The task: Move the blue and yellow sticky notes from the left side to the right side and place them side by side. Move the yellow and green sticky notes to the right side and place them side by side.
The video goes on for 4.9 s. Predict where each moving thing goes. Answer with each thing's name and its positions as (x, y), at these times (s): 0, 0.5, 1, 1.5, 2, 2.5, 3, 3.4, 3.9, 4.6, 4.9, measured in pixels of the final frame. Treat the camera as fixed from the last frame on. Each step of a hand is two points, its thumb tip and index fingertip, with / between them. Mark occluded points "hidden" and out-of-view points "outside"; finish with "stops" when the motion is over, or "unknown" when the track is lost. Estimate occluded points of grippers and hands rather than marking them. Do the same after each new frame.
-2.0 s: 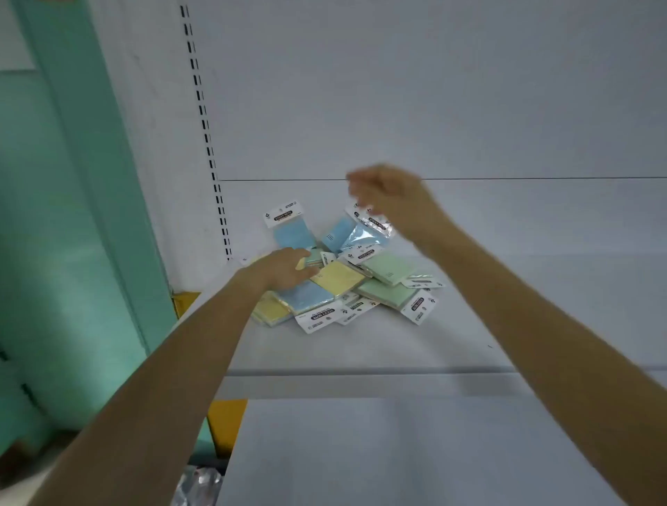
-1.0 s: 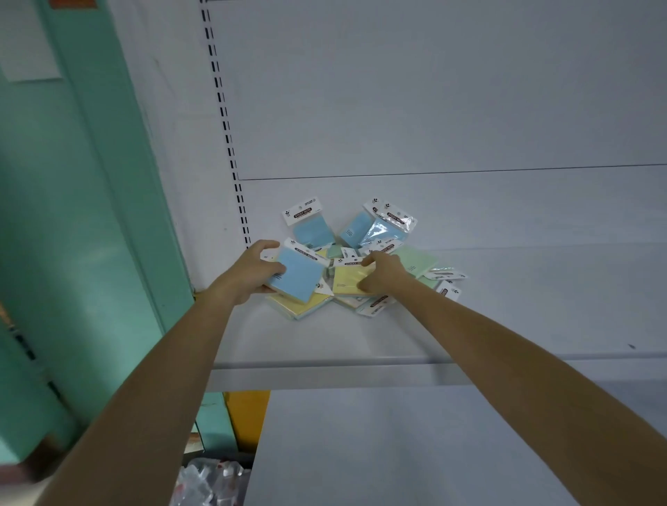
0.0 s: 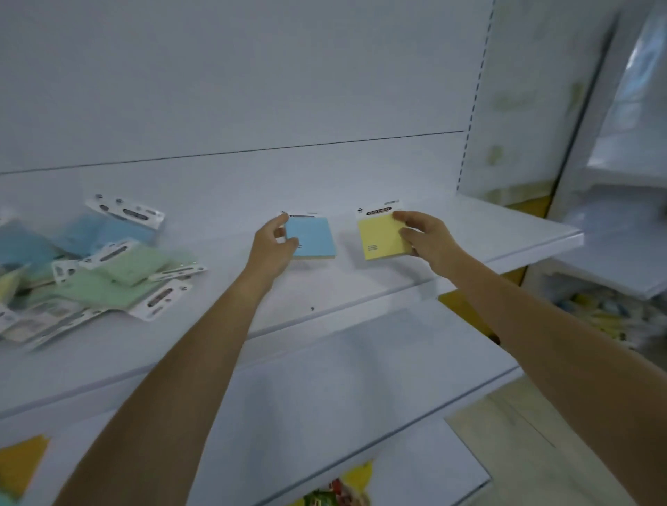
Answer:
blue sticky note pack: (310, 236) (433, 208) (431, 201) (433, 209) stops
yellow sticky note pack: (382, 235) (497, 212) (480, 195) (469, 201) stops
yellow sticky note pack: outside outside outside outside outside outside outside outside outside outside (101, 246)
green sticky note pack: (133, 263) (133, 263) (133, 263) (133, 263) (133, 263) (133, 263) (133, 263) (133, 263) (127, 259) (146, 246) (216, 233)
left hand: (295, 241)/(286, 217) (423, 210)/(415, 194) (423, 204)/(412, 193) (431, 212)/(417, 207) (434, 214)/(416, 206) (373, 211)/(352, 200) (185, 288)/(169, 279) (30, 307)/(18, 296) outside outside (83, 244)/(84, 224)
right hand: (405, 233)/(393, 217) (514, 211)/(509, 203) (493, 194)/(484, 187) (469, 198)/(467, 199) (465, 202)/(464, 194) (405, 201)/(394, 186) (259, 252)/(245, 245) (152, 258)/(155, 240) (130, 255)/(113, 238) (171, 237)/(148, 218) (245, 227)/(228, 207)

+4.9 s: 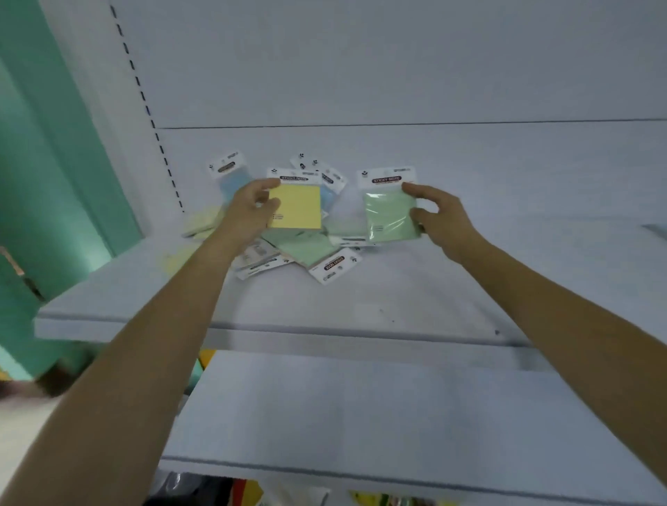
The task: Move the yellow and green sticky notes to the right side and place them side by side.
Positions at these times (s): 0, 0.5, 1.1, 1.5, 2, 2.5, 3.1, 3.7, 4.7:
yellow sticky note pack: (295, 206) (558, 227) outside outside outside outside outside stops
green sticky note pack: (391, 213) outside outside outside outside outside (591, 232) stops
left hand: (282, 200)/(285, 182) (519, 214)/(515, 196) outside outside outside outside (554, 247)/(526, 233) (563, 249)/(528, 230) (449, 216)/(432, 209)
right hand: (422, 212)/(409, 186) outside outside outside outside outside (624, 225)/(604, 213) (602, 240)/(595, 231) (490, 216)/(477, 206)

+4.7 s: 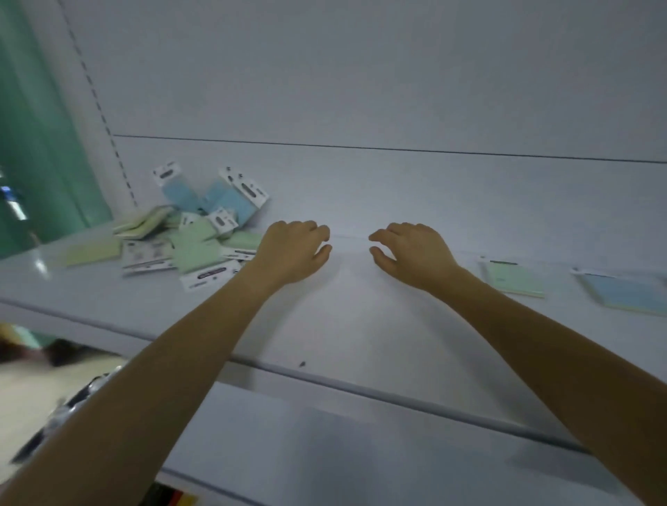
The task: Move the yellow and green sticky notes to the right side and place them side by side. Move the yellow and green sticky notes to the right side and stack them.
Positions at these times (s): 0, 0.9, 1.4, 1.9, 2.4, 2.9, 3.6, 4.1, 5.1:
yellow sticky note pack: (133, 219) (133, 219) (142, 217) (170, 191) (353, 219) (452, 246) (517, 235) outside outside
green sticky note pack: (243, 242) (273, 254) (278, 255) (289, 266) (481, 252) (519, 267) (522, 275) stops
left hand: (330, 240)/(325, 232) (130, 225)/(136, 224) (144, 222)/(131, 215) (163, 191)/(174, 175) (339, 222)/(341, 201) (435, 247)/(427, 225) (491, 239)/(480, 217) outside outside
right hand: (372, 245)/(371, 234) (257, 253)/(254, 244) (250, 257)/(247, 243) (298, 253)/(277, 245) (509, 253)/(496, 233) (553, 268)/(538, 253) (611, 291)/(603, 273) outside outside

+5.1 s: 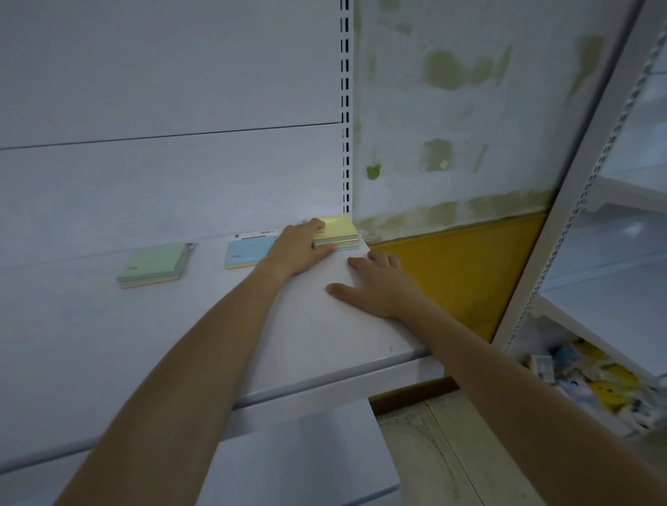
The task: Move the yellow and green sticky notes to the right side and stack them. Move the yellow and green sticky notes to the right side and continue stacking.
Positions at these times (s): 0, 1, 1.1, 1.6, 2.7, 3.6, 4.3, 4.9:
yellow sticky note pack: outside outside outside outside outside outside outside (72, 239)
green sticky note pack: outside outside outside outside outside outside (124, 278) (143, 247)
left hand: (335, 247)/(321, 224) outside outside outside outside outside outside (29, 244)/(38, 219)
right hand: (330, 286)/(349, 259) outside outside outside outside outside (153, 283)/(158, 251) (155, 243)/(170, 223)

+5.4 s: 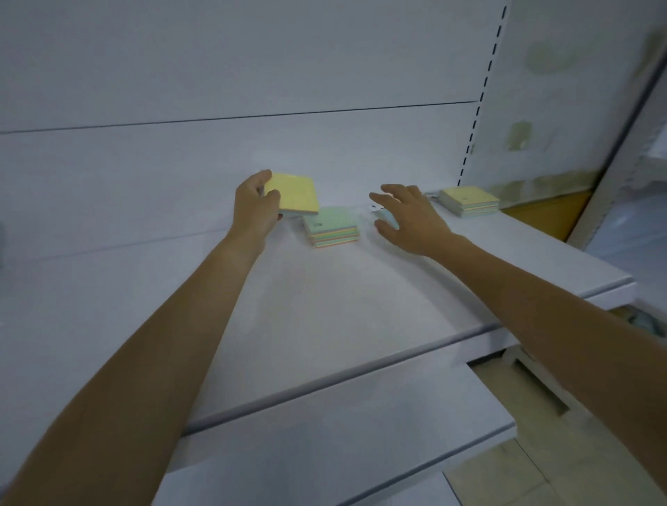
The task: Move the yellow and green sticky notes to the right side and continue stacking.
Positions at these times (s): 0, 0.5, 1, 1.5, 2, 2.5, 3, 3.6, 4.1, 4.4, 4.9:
yellow sticky note pack: (292, 194) (458, 167) (477, 186) (469, 190) stops
left hand: (279, 191)/(274, 169) (452, 170)/(432, 154) (480, 194)/(454, 175) (469, 202)/(456, 182) (352, 203)/(337, 188) outside outside outside outside outside outside
right hand: (382, 223)/(379, 195) (475, 252)/(472, 229) (485, 255)/(471, 229) (484, 254)/(471, 231) (381, 239)/(377, 222) (6, 325)/outside outside outside outside/(11, 287) outside outside

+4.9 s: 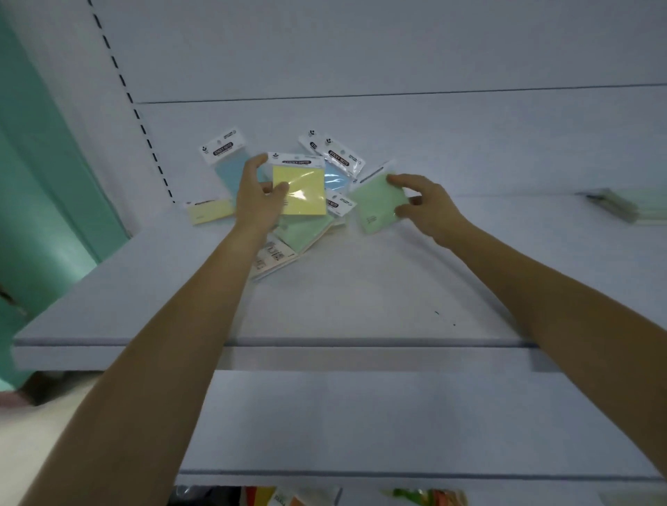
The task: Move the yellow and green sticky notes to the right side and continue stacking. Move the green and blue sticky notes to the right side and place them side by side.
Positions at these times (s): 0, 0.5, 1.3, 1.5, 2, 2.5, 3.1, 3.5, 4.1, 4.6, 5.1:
yellow sticky note pack: (299, 189) (416, 180) (606, 178) (581, 171) (622, 155) outside outside outside outside hidden hidden
green sticky note pack: (377, 200) (520, 199) outside (664, 181) (644, 194) (644, 194) (644, 194) (644, 194) (644, 194) (644, 194) hidden
left hand: (283, 184)/(269, 159) (408, 171)/(402, 154) (612, 168)/(596, 150) (585, 163)/(570, 147) (637, 145)/(616, 134) outside outside outside outside (505, 226)/(481, 199) (246, 253)/(236, 241)
right hand: (399, 211)/(391, 178) (545, 221)/(547, 179) outside outside outside outside outside outside outside (570, 238)/(546, 230) (316, 228)/(310, 210)

